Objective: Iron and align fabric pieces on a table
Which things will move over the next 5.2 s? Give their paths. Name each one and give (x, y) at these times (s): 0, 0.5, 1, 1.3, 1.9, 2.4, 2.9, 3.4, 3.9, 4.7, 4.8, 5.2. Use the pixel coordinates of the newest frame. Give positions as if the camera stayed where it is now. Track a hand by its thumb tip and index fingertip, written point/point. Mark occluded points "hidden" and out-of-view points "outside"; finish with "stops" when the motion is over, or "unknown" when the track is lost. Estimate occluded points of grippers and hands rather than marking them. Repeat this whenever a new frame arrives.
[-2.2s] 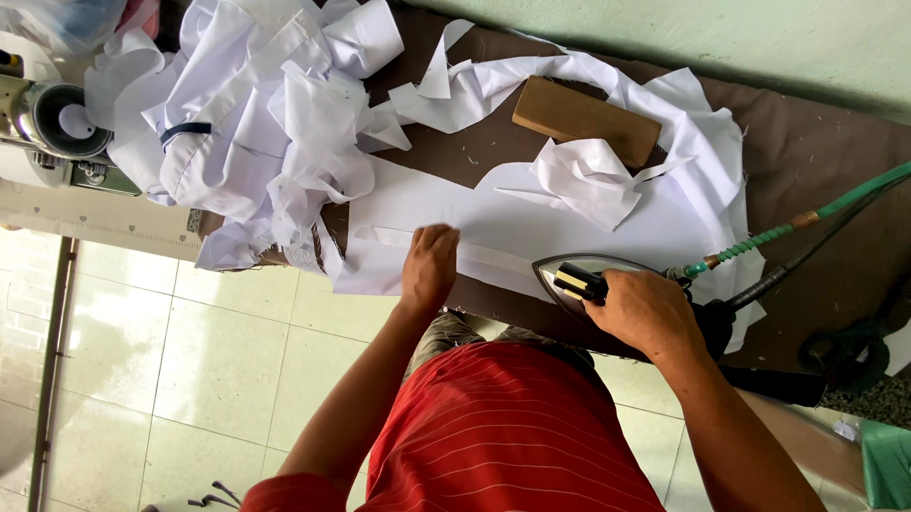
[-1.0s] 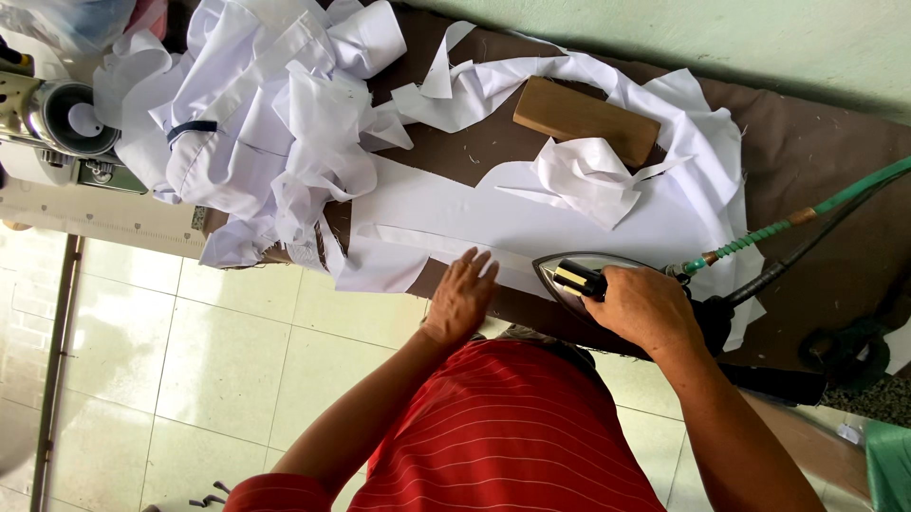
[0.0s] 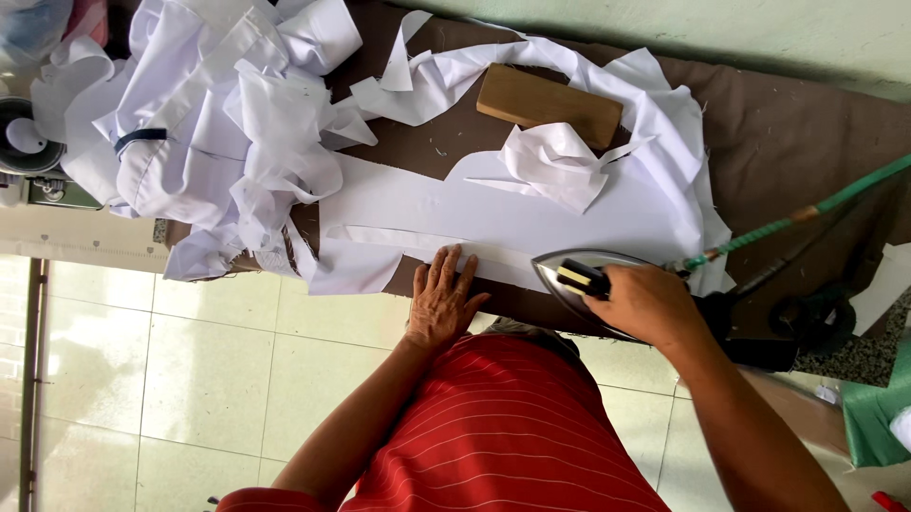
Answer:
steam iron with black handle: (619, 293) (525, 266) (517, 263) (535, 269) (590, 289) (598, 284) (600, 283) (576, 277) (497, 260) (462, 251) stops
left hand: (490, 298)/(474, 258) (447, 274)/(429, 247) (426, 269)/(424, 245) (424, 271)/(423, 244) (464, 279)/(476, 262) (475, 280)/(485, 257) (474, 280)/(486, 256) (456, 288)/(471, 259) (418, 282)/(387, 239) (407, 285)/(374, 242) (412, 290)/(382, 249) (394, 293)/(387, 270)
right hand: (586, 296)/(607, 294) (494, 268)/(511, 259) (484, 267)/(501, 258) (504, 274)/(525, 264) (566, 289)/(588, 285) (566, 290)/(584, 281) (568, 287)/(585, 273) (545, 280)/(565, 267) (467, 260)/(491, 248) (430, 249)/(454, 239) stops

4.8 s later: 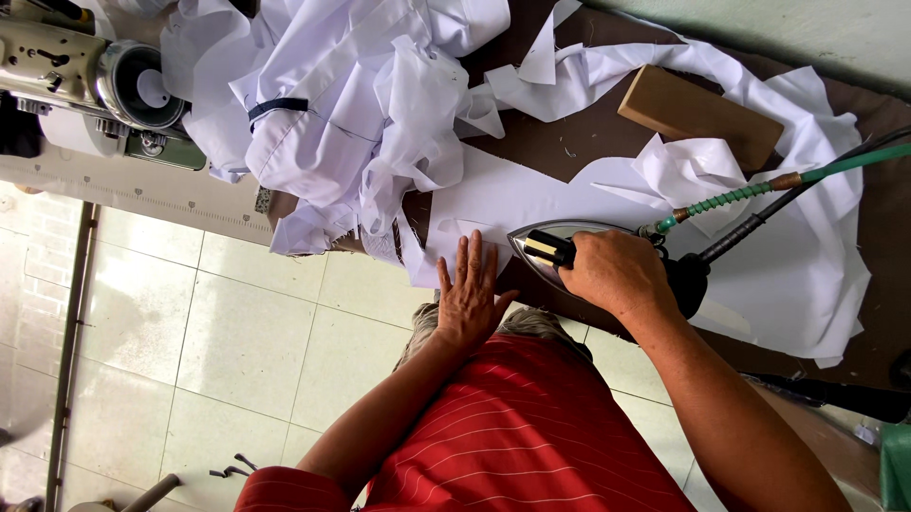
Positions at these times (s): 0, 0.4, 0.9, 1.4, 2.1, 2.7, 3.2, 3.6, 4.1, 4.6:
steam iron with black handle: (595, 265) (595, 265) (595, 265) (595, 267) (595, 265) (595, 265) (646, 283) (579, 262) (525, 245) (499, 238)
left hand: (519, 294)/(494, 247) (501, 294)/(498, 271) (453, 284)/(449, 289) (488, 273)/(493, 256) (479, 263)/(493, 240) (481, 271)/(493, 241) (481, 273)/(491, 241) (468, 274)/(472, 238) (461, 289)/(460, 259) (458, 295)/(459, 270)
right hand: (561, 258)/(582, 250) (559, 259)/(582, 250) (562, 260)/(582, 250) (560, 260)/(583, 257) (558, 266)/(581, 259) (564, 267)/(582, 253) (618, 278)/(637, 268) (546, 260)/(564, 250) (488, 248)/(509, 241) (473, 234)/(484, 241)

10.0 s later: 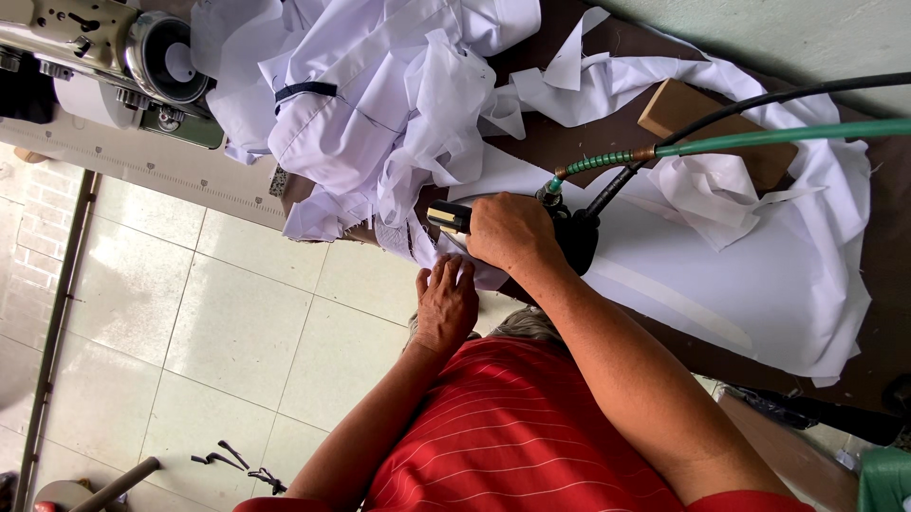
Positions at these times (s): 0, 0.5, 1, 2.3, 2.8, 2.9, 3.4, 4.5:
steam iron with black handle: (505, 233) (505, 233) (505, 232) (506, 232) (505, 232) (505, 232) (505, 233) (632, 282)
left hand: (465, 289)/(470, 266) (466, 289)/(470, 267) (466, 288)/(470, 267) (465, 288)/(470, 266) (465, 289)/(469, 266) (465, 289)/(470, 266) (466, 289)/(470, 266) (498, 300)/(501, 269)
right hand: (481, 220)/(490, 234) (481, 220)/(490, 234) (480, 220)/(489, 233) (481, 218)/(491, 234) (481, 219)/(490, 234) (481, 218)/(490, 233) (481, 220)/(488, 234) (603, 272)/(621, 268)

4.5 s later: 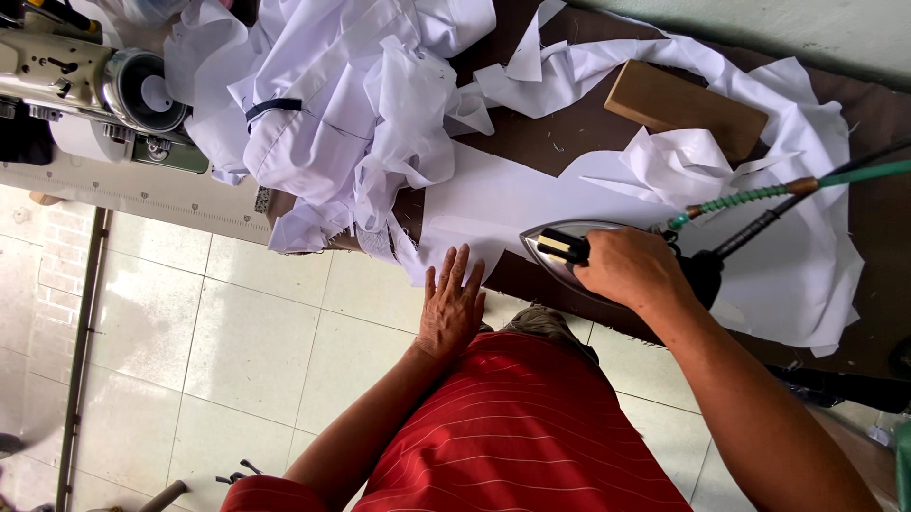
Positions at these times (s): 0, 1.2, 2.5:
steam iron with black handle: (608, 265) (514, 234) (481, 225)
left hand: (482, 295)/(481, 264) (479, 288)/(441, 249) (475, 289)/(437, 252)
right hand: (578, 257)/(597, 252) (485, 232)/(500, 235) (459, 215)/(468, 234)

